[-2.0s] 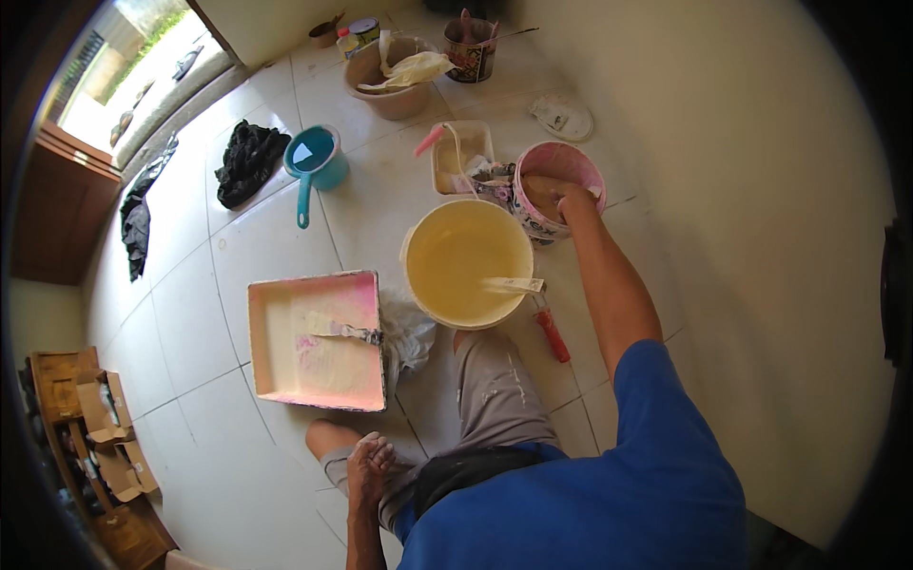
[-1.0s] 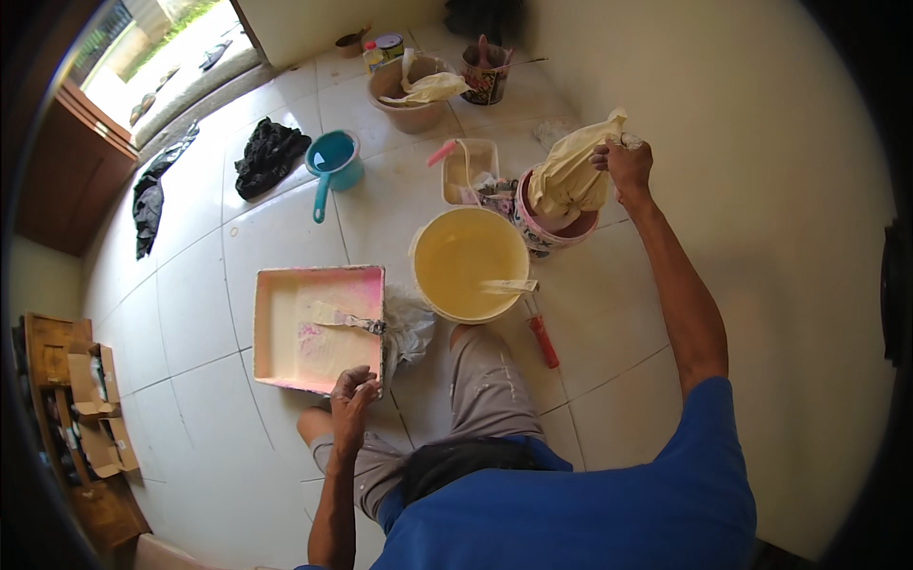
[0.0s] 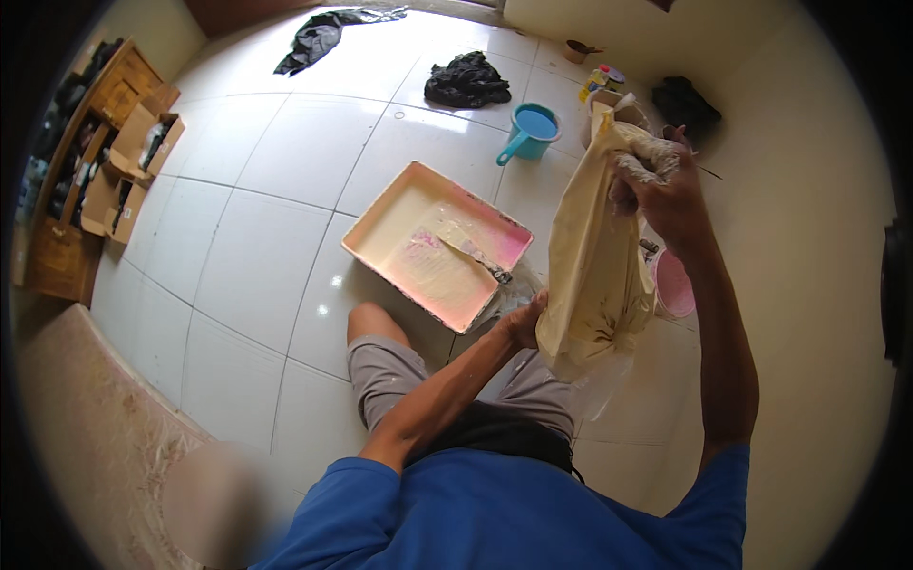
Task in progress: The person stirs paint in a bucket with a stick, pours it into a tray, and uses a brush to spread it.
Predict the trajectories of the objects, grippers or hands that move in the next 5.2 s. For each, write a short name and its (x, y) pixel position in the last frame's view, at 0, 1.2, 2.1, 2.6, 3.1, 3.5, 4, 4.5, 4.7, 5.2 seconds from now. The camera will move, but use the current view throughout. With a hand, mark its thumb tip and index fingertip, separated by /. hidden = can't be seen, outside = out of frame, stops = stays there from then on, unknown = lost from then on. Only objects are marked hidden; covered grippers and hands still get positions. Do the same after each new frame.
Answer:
plastic bag of cream paint: (592, 264) (459, 266) (454, 227) (441, 222) (441, 202) (432, 218) (443, 217) (453, 214) (447, 225) (429, 231)
left hand: (555, 293)/(588, 295) (328, 311)/(337, 290) (314, 260)/(321, 237) (304, 263)/(317, 234) (299, 241)/(300, 219) (280, 250)/(292, 235) (310, 240)/(325, 228) (317, 229)/(333, 225) (323, 243)/(338, 242) (334, 255)/(353, 251)
right hand: (616, 156)/(618, 178) (319, 229)/(327, 231) (303, 211)/(308, 216) (298, 211)/(304, 216) (296, 201)/(303, 205) (297, 205)/(302, 209) (303, 197)/(309, 201) (320, 183)/(326, 183) (315, 188)/(320, 187) (306, 180)/(312, 178)

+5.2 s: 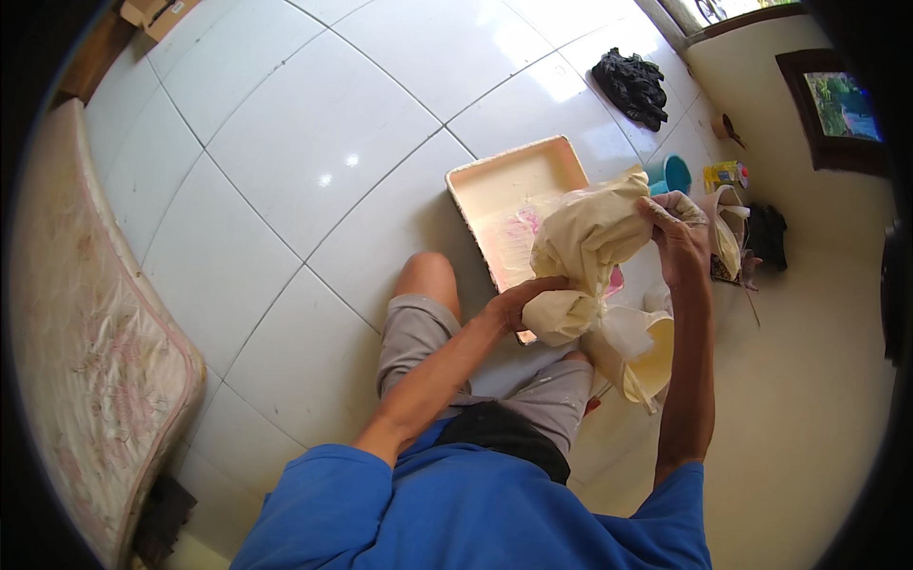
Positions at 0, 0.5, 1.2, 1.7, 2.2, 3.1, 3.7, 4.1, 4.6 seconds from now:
plastic bag of cream paint: (582, 249) (674, 282) (744, 395) (692, 382) (689, 375) stops
left hand: (568, 283)/(584, 288) (686, 342)/(677, 318) (678, 405)/(671, 382) (679, 393)/(673, 376) (669, 418)/(668, 401) (592, 303)/(568, 306) (585, 295)/(580, 287) (567, 285)/(562, 277) (420, 211)/(400, 202)
right hand: (645, 203)/(651, 205) (813, 363)/(816, 362) (803, 430)/(802, 432) (739, 408)/(739, 410) (730, 438)/(746, 432) (689, 343)/(678, 333) (638, 314)/(645, 311) (625, 293)/(635, 278) (623, 283)/(627, 268)

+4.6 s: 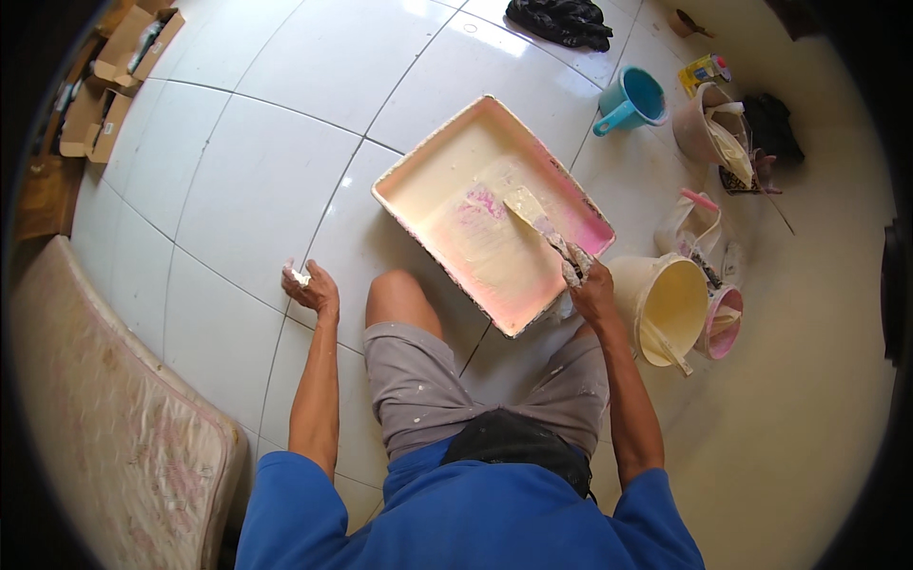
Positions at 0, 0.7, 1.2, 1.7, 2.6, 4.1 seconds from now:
paint-covered putty knife: (544, 228) (505, 184) (485, 204) (476, 220) (479, 217) (486, 192)
left hand: (312, 261)/(293, 259) (302, 243)/(275, 246) unknown
right hand: (565, 266)/(568, 244) (490, 189)/(491, 170) (474, 197)/(474, 181) (451, 213)/(452, 195) (453, 212)/(454, 194) (468, 186)/(470, 170)

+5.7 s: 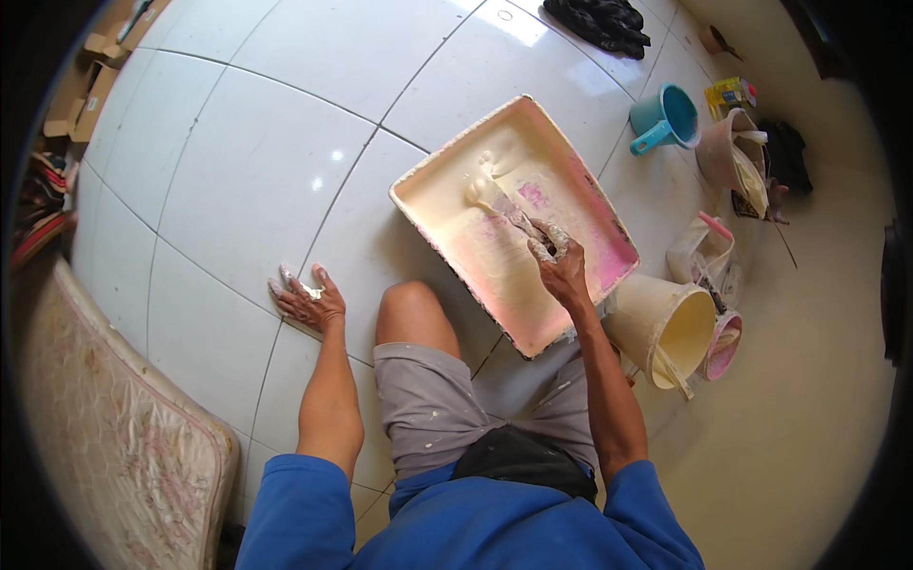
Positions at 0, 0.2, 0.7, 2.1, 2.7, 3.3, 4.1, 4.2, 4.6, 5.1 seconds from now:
paint-covered putty knife: (514, 215) (534, 199) (467, 236) (540, 194) (547, 174) (555, 174) (488, 229) (479, 232) (492, 220) (559, 218)
right hand: (540, 239)/(543, 219) (549, 232)/(556, 213) (492, 267)/(493, 244) (557, 222)/(561, 204) (561, 198)/(566, 183) (565, 211)/(570, 194) (510, 254)/(510, 234) (502, 260)/(502, 239) (514, 255)/(514, 234) (576, 253)/(581, 237)

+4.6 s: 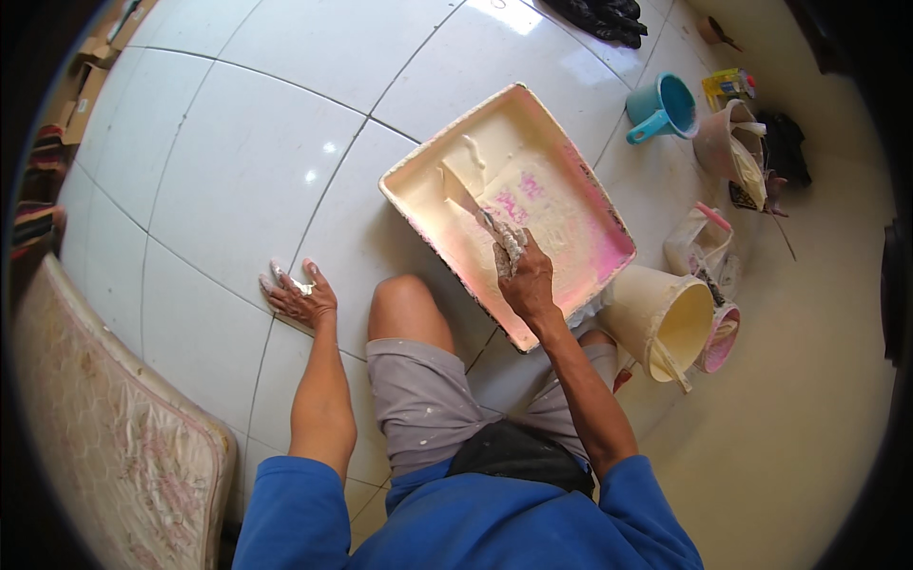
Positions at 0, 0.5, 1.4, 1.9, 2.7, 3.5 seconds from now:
paint-covered putty knife: (479, 214) (550, 210) (527, 173) (512, 187) (493, 223) (548, 249)
right hand: (503, 250)/(502, 228) (568, 247)/(574, 229) (542, 202)/(547, 184) (530, 208)/(536, 191) (521, 262)/(523, 240) (571, 296)/(577, 279)

